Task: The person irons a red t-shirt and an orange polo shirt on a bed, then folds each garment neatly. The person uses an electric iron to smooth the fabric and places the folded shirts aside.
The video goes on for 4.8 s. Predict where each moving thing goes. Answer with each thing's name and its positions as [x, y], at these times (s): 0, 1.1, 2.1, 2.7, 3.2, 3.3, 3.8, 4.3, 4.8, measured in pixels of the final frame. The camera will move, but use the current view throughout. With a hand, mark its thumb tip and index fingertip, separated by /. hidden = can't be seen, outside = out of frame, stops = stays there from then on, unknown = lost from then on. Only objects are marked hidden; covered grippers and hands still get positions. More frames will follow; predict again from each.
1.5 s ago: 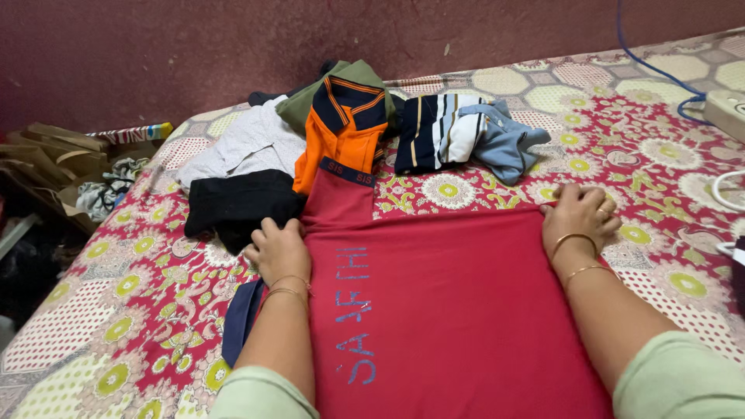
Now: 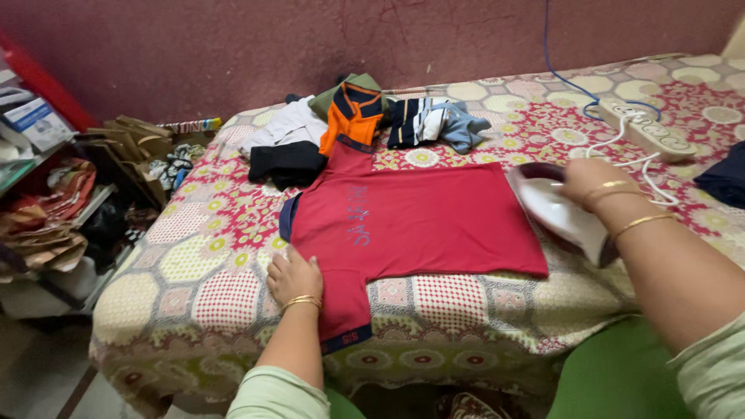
white and purple electric iron: [561, 213] [350, 259] [564, 254] [386, 225] [346, 191] [344, 189] [355, 198] [357, 205] [337, 191]
left hand: [317, 258]/[293, 252] [208, 271]/[241, 267] [371, 246]/[342, 228] [327, 227]/[302, 219] [337, 229]/[309, 219] [337, 230]/[307, 218] [335, 228]/[306, 215] [329, 215]/[303, 204] [331, 218]/[310, 207]
right hand: [559, 192]/[574, 185] [338, 248]/[345, 237] [557, 242]/[566, 234] [388, 214]/[395, 201] [353, 166]/[354, 168] [350, 166]/[352, 166] [355, 181]/[360, 176] [356, 185]/[362, 179] [343, 167]/[345, 167]

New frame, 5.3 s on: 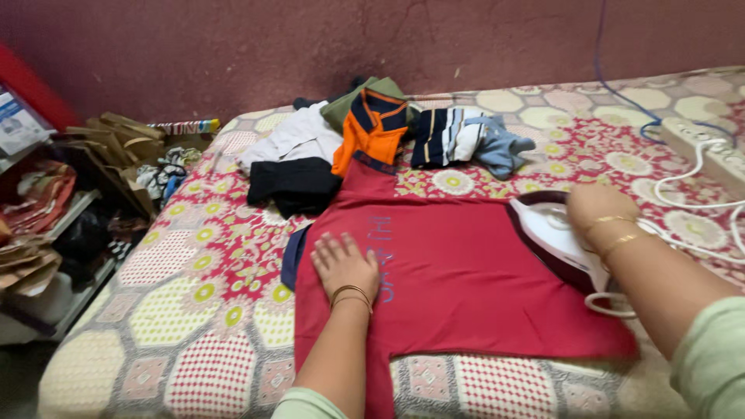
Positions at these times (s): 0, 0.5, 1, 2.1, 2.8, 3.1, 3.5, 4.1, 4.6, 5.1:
white and purple electric iron: [559, 239] [516, 218] [444, 209] [469, 246] [574, 323] [590, 273] [563, 244] outside [707, 295] [707, 295]
left hand: [371, 253]/[346, 233] [391, 250]/[375, 235] [386, 249]/[372, 235] [361, 247]/[360, 232] [455, 301]/[440, 278] [471, 327]/[450, 291] [464, 325]/[449, 290] [464, 329]/[441, 291] [355, 339]/[329, 311] [312, 341]/[300, 345]
right hand: [584, 203]/[583, 203] [525, 201]/[519, 193] [446, 188]/[445, 179] [466, 236]/[467, 225] [600, 294]/[596, 287] [631, 245]/[622, 243] [602, 211]/[597, 210] [727, 266]/[729, 260] [529, 382]/[532, 339] [609, 350]/[594, 339]

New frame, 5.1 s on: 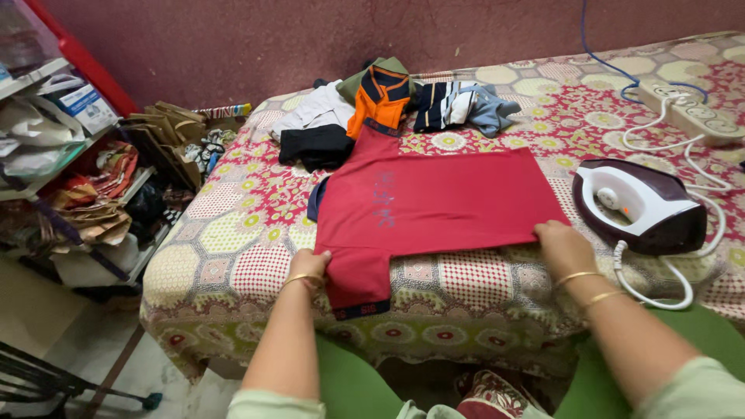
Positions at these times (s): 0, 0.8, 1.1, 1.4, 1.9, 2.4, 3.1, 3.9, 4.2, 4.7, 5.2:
red t-shirt with navy collar: [431, 205] [439, 212] [437, 211] [434, 214] [434, 217] [439, 215] [439, 215] [441, 217] [437, 218] [437, 224] [436, 226]
left hand: [329, 252]/[320, 258] [323, 182]/[319, 180] [328, 225]/[316, 221] [316, 223]/[314, 227] [323, 247]/[306, 252] [427, 234]/[405, 212] [390, 215]/[385, 198] [368, 210]/[367, 200] [370, 232]/[358, 229] [378, 211]/[371, 196] [363, 176]/[337, 167]
right hand: [545, 240]/[537, 235] [546, 205]/[552, 198] [551, 221]/[556, 198] [561, 234]/[558, 226] [562, 238]/[564, 231] [451, 245]/[460, 224] [475, 228]/[493, 206] [475, 228]/[487, 209] [474, 226]/[487, 208] [483, 210]/[501, 189] [510, 183]/[511, 167]

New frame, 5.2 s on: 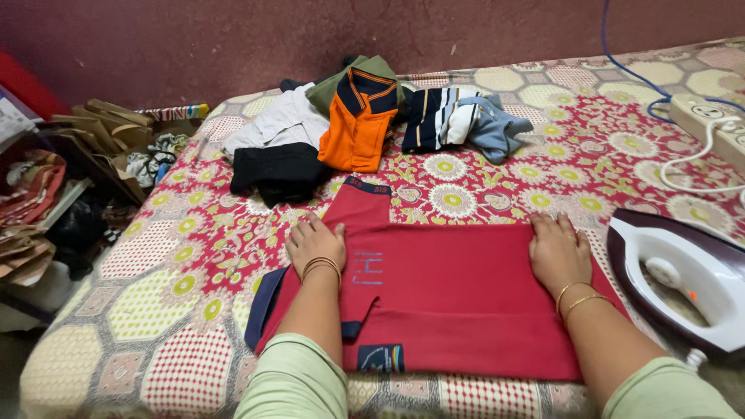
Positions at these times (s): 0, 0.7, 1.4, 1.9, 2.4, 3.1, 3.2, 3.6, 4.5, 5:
red t-shirt with navy collar: [436, 293] [433, 295] [432, 336] [443, 330] [443, 330] [406, 341] [392, 344] [339, 318] [318, 329] [521, 260]
left hand: [342, 226]/[306, 212] [310, 213]/[308, 209] [295, 279]/[274, 278] [325, 267]/[320, 253] [401, 304]/[361, 273] [355, 268]/[368, 261] [364, 269]/[388, 268] [282, 277]/[285, 261] [298, 312]/[278, 281] [381, 239]/[403, 254]
right hand: [534, 239]/[535, 216] [561, 245]/[557, 242] [574, 326]/[584, 320] [493, 305]/[516, 274] [555, 302]/[579, 272] [483, 277]/[477, 259] [404, 302]/[393, 277] [407, 281]/[401, 268] [383, 320]/[404, 303] [535, 183]/[547, 153]

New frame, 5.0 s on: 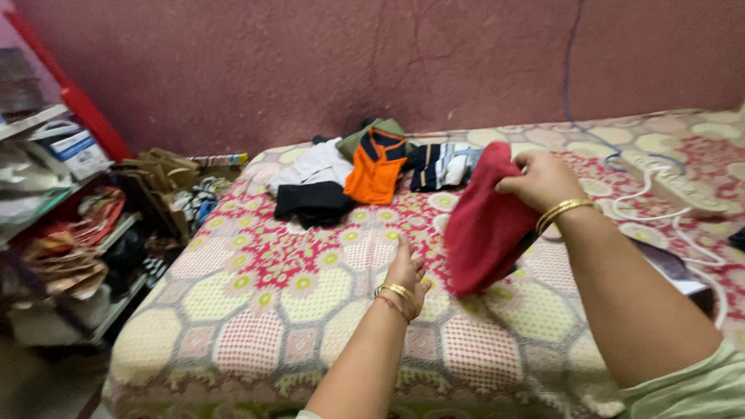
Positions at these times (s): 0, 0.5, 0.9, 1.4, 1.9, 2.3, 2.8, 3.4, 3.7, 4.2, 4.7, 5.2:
red t-shirt with navy collar: [489, 223] [496, 272] [493, 281] [479, 284] [479, 284] [479, 284] [479, 284] [479, 284] [479, 284] [481, 285] [484, 287] [469, 243]
white and purple electric iron: [675, 274] [675, 274] [675, 274] [641, 282] [571, 264] [522, 274] [502, 292] [529, 325] [664, 272] [638, 276] stops
left hand: [401, 232]/[415, 253] [397, 281]/[408, 291] [428, 289]/[416, 291] [427, 295]/[416, 296] [419, 294]/[413, 290] [415, 295]/[413, 292] [381, 287]/[396, 293] [373, 288]/[392, 296] [413, 286]/[410, 297] [439, 299]/[433, 294] [432, 300]/[424, 296] [425, 249]/[460, 257]
right hand: [500, 187]/[508, 171] [438, 301]/[441, 296] [433, 338]/[435, 315] [583, 293]/[591, 285] [573, 246]/[591, 236] [518, 260]/[532, 249] [502, 278]/[496, 264] [523, 305]/[518, 293] [649, 253]/[658, 240] [510, 303]/[534, 260] [483, 341]/[494, 295] [475, 254]/[479, 250]

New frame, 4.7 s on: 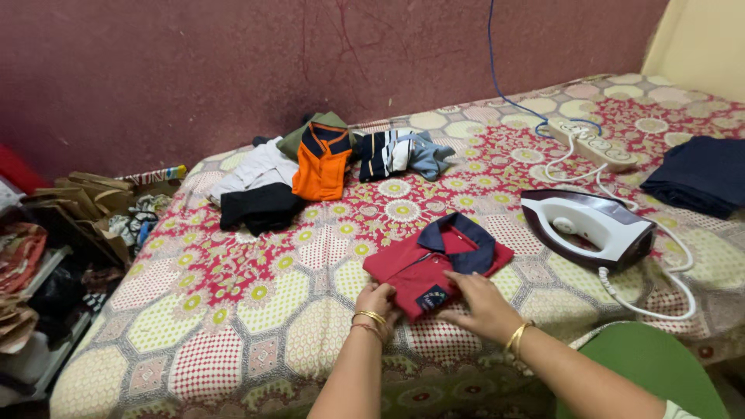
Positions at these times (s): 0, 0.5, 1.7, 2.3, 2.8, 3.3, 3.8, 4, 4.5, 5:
red t-shirt with navy collar: [434, 265] [414, 225] outside [703, 166] stops
orange polo shirt: [322, 162] [322, 162] [322, 162] [322, 162] [322, 162] [322, 162] [335, 171] [351, 192] [398, 245] [436, 258]
left hand: [393, 285]/[385, 283] [377, 238]/[412, 240] [497, 264]/[473, 238] [515, 268]/[490, 241] [418, 249]/[388, 235] [372, 212]/[354, 201] [366, 208]/[345, 193] [380, 232]/[356, 212] [440, 259]/[421, 229] [436, 307]/[407, 293]
right hand: [442, 316]/[448, 271] [426, 235]/[429, 230] outside [669, 147]/[673, 136] [436, 267]/[445, 244] [402, 238]/[411, 220] [405, 233]/[408, 218] [408, 232]/[411, 213] [431, 266]/[437, 247] [479, 236]/[463, 236]

